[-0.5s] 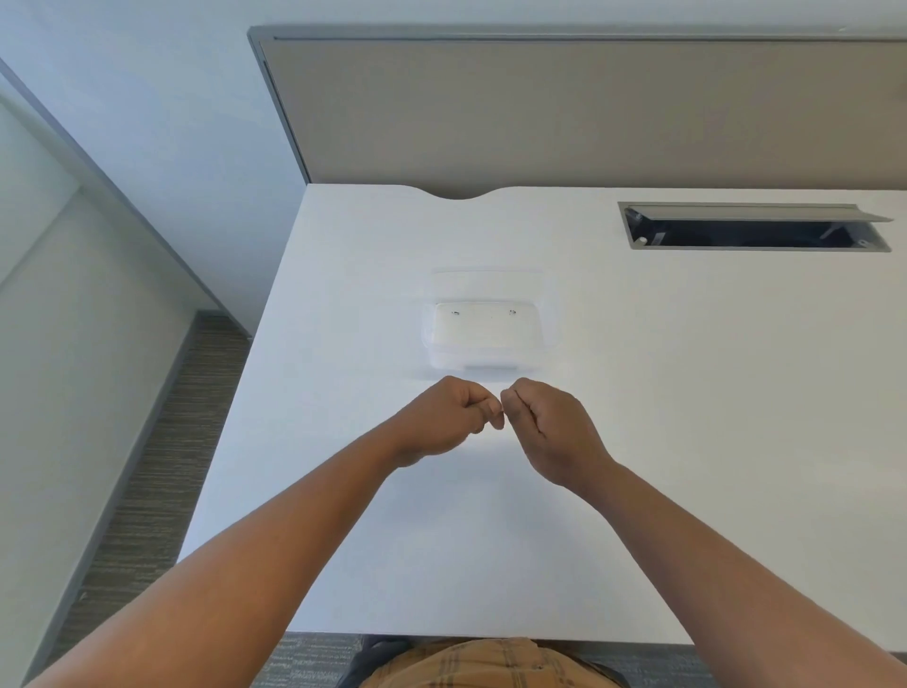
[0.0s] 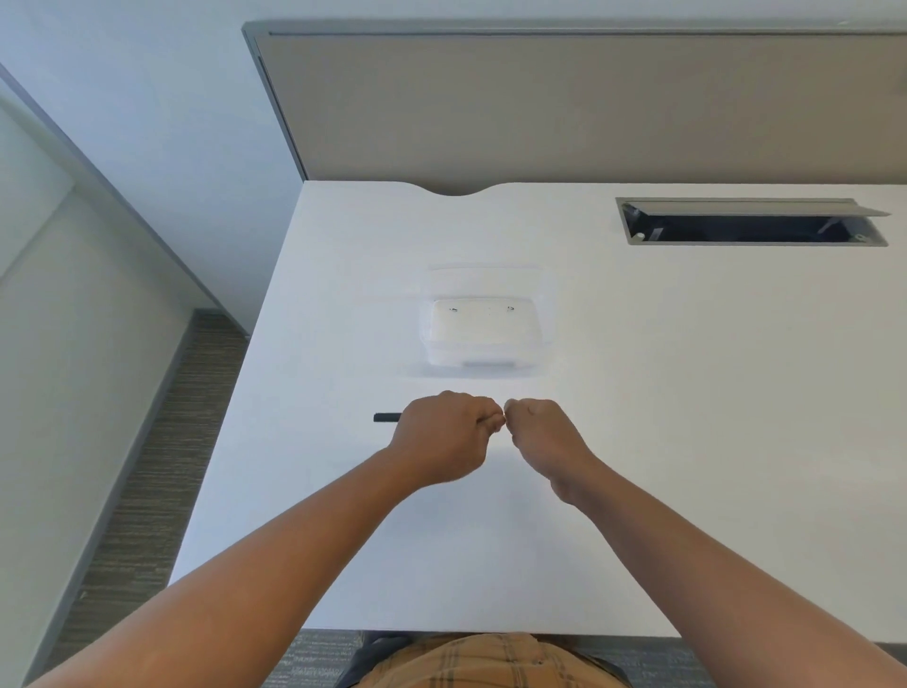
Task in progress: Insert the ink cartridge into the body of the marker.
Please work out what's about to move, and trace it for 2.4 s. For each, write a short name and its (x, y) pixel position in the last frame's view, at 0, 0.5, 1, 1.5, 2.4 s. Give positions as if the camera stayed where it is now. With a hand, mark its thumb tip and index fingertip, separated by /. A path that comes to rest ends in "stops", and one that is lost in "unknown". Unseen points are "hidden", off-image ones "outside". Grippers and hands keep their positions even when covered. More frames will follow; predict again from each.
white marker with black cap: (446, 417) (448, 408) (479, 402) (478, 400) (485, 415)
left hand: (493, 410)/(488, 434) (495, 403)/(491, 426) (460, 401)/(472, 408) (428, 403)/(445, 392) (434, 417)/(451, 413)
right hand: (514, 411)/(515, 436) (514, 402)/(520, 430) (523, 384)/(522, 419) (536, 400)/(528, 409) (540, 416)/(532, 416)

